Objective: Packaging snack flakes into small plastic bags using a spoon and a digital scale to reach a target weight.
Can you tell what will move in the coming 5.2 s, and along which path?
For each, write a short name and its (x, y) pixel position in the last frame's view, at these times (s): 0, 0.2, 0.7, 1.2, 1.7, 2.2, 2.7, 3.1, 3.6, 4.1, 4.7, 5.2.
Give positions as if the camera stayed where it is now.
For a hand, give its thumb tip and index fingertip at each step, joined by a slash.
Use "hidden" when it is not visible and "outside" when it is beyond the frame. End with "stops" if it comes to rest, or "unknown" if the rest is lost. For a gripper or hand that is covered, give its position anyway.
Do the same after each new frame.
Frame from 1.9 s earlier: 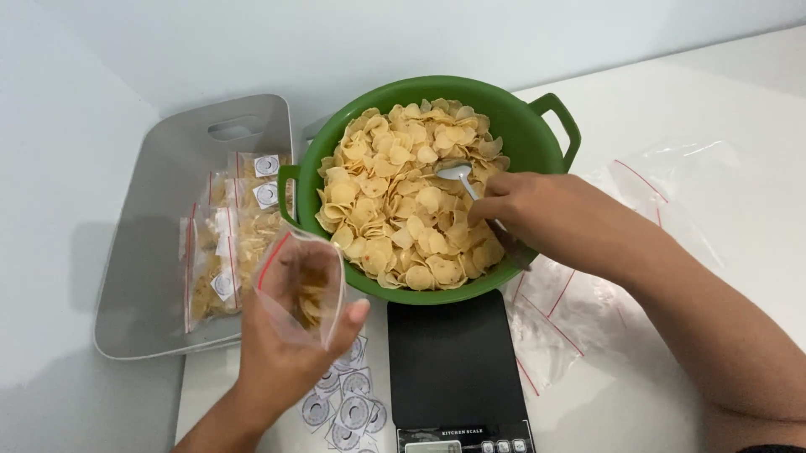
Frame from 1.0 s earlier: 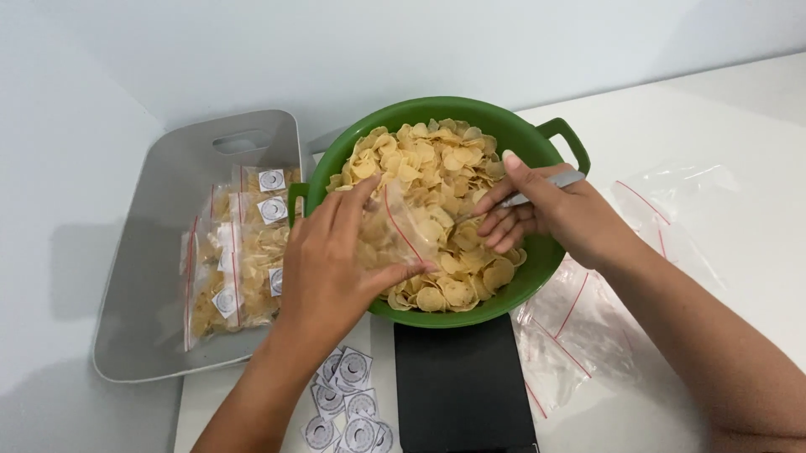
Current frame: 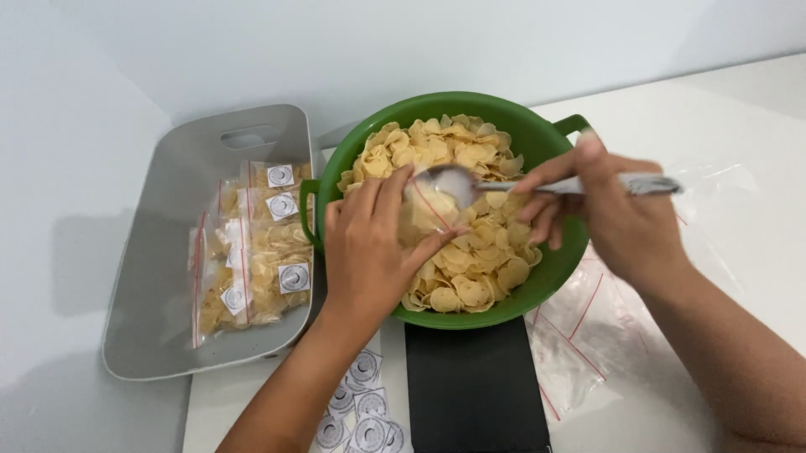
metal spoon: (535, 186) (535, 200) (552, 185) (540, 193) (538, 183) (569, 156) (543, 197) (528, 219) (505, 165) (485, 247) stops
clear zip bag of snack flakes: (424, 211) (426, 219) (423, 210) (423, 209) (420, 209) (423, 210) (421, 214) (416, 222) (378, 210) (444, 347) (478, 452) (477, 433)
left hand: (462, 232)/(408, 170) (461, 233)/(411, 171) (450, 227)/(411, 173) (447, 224)/(411, 174) (445, 225)/(411, 173) (447, 225)/(411, 174) (450, 228)/(411, 172) (455, 230)/(411, 172) (349, 190)/(362, 154) (429, 337)/(496, 290) (435, 447)/(467, 326) (428, 424)/(417, 330)
right hand: (583, 143)/(522, 191) (585, 211)/(523, 205) (547, 183)/(564, 194) (547, 141)/(531, 199) (581, 112)/(538, 175) (639, 85)/(569, 149) (593, 181)/(541, 198) (569, 241)/(526, 223) (540, 183)/(505, 168) (533, 284)/(510, 256) (481, 433)/(474, 335) (504, 425)/(490, 396)

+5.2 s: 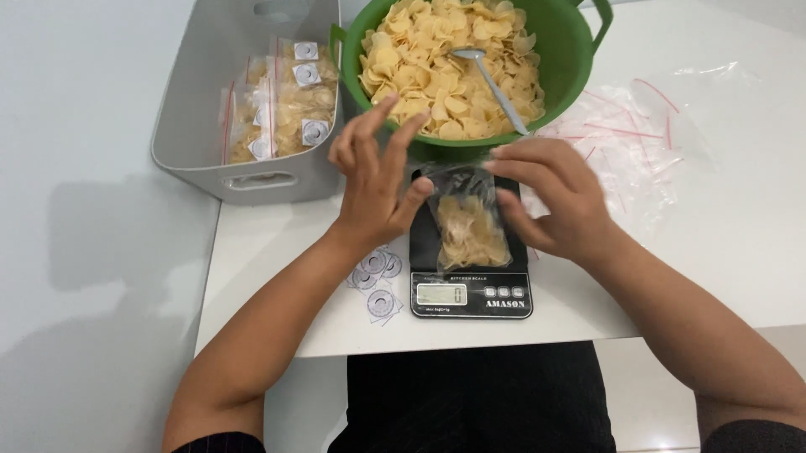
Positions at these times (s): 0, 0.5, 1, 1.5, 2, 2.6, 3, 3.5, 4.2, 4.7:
clear zip bag of snack flakes: (467, 221) (467, 221) (467, 221) (467, 221) (467, 221) (471, 219) (478, 225) (475, 202) (453, 27) outside
left hand: (431, 187)/(429, 115) (436, 203)/(443, 142) (444, 217)/(455, 159) (444, 218)/(457, 163) (446, 217)/(459, 163) (447, 179)/(426, 167) (455, 197)/(447, 173) (468, 176)/(472, 176) outside (492, 21)/outside
right hand: (493, 191)/(485, 166) (523, 172)/(506, 165) (510, 180)/(497, 175) (511, 181)/(498, 176) (510, 181)/(497, 176) (502, 188)/(493, 184) (519, 171)/(509, 166) (532, 135)/(523, 107) (473, 18)/outside outside

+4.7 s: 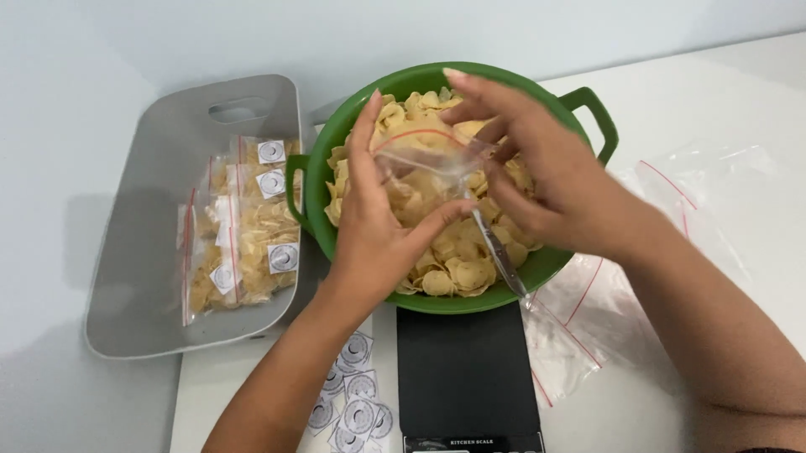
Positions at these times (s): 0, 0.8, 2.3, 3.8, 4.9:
metal spoon: (485, 233) (525, 142) (551, 124) (526, 155) (618, 78)
clear zip bag of snack flakes: (424, 180) (411, 171) (424, 180) (419, 184) (434, 182)
left hand: (474, 206)/(374, 95) (445, 186)/(401, 128) (463, 185)/(414, 160) (451, 191)/(411, 145) (456, 195)/(413, 114)
right hand: (491, 164)/(457, 80) (508, 118)/(501, 170) (585, 104)/(525, 124) (534, 103)/(515, 159) (654, 11)/(621, 69)

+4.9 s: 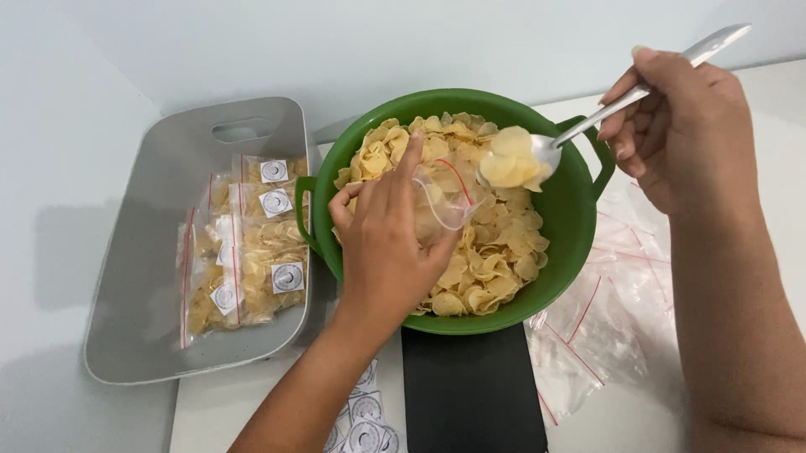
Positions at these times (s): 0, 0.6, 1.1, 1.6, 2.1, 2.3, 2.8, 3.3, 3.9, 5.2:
metal spoon: (611, 109) (584, 122) (599, 121) (525, 161) (539, 174) (531, 179) (537, 178) (510, 185) (620, 119) (519, 215)
clear zip bag of snack flakes: (438, 204) (435, 203) (429, 203) (434, 205) (434, 206) (433, 206) (436, 207) (436, 206) (439, 204) (407, 204)
left hand: (459, 216)/(419, 139) (466, 214)/(411, 144) (460, 207)/(411, 149) (461, 221)/(420, 160) (459, 222)/(419, 158) (458, 223)/(418, 158) (459, 219)/(421, 160) (459, 220)/(420, 156) (468, 219)/(420, 156) (446, 214)/(409, 169)
right hand: (641, 51)/(613, 101) (633, 97)/(582, 114) (674, 88)/(610, 107) (505, 151)/(531, 167) (535, 130)/(537, 186) (526, 140)/(533, 196) (545, 127)/(530, 181) (520, 139)/(503, 181) (661, 45)/(616, 105) (542, 236)/(498, 213)

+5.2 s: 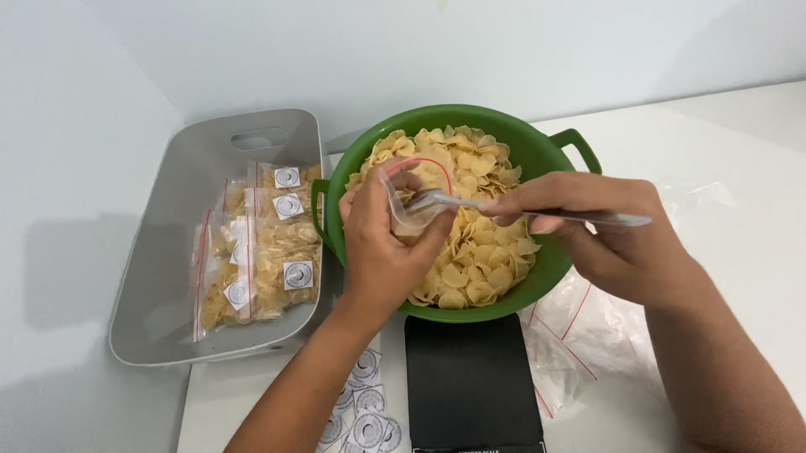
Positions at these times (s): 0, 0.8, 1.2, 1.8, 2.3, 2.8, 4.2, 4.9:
metal spoon: (516, 210) (512, 218) (525, 253) (520, 289) stops
clear zip bag of snack flakes: (417, 201) (425, 271) (490, 339) (467, 388) (473, 385) (466, 380) stops
left hand: (452, 210)/(419, 169) (454, 261)/(456, 244) (535, 354)/(511, 299) (475, 405)/(435, 320) (452, 388)/(416, 331) (399, 357)/(392, 331) (411, 361)/(409, 341) (428, 367)/(422, 362)
right hand: (536, 223)/(498, 207) (522, 229)/(520, 223) (533, 263)/(535, 236) (487, 397)/(469, 351) (488, 359)/(483, 335) (527, 340)/(521, 346) (514, 358)/(513, 363) (484, 382)/(474, 348)

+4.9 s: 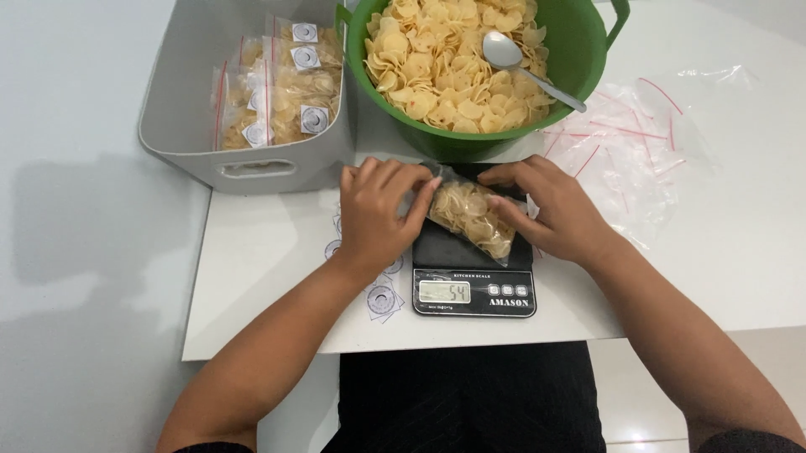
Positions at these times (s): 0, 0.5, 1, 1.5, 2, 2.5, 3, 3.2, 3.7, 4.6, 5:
clear zip bag of snack flakes: (467, 211) (475, 210) (541, 28) (514, 46) (533, 41) (525, 43) (528, 57) (528, 56) (525, 63) (523, 66) (519, 57)
left hand: (438, 182)/(432, 178) (489, 159)/(501, 149) (511, 11)/(506, 22) (494, 37)/(480, 73) (499, 38)/(498, 42) (495, 35)/(492, 38) (501, 33)/(468, 88) (498, 36)/(458, 91) (499, 40)/(479, 90) (491, 31)/(487, 71) (481, 28)/(445, 68)
right hand: (487, 200)/(481, 173) (474, 225)/(453, 193) (540, 4)/outside (516, 16)/(522, 54) outside/(518, 16) outside (528, 18)/(520, 2) (533, 13)/(528, 11) (524, 19)/(537, 27) (526, 13)/(513, 30) (521, 16)/outside

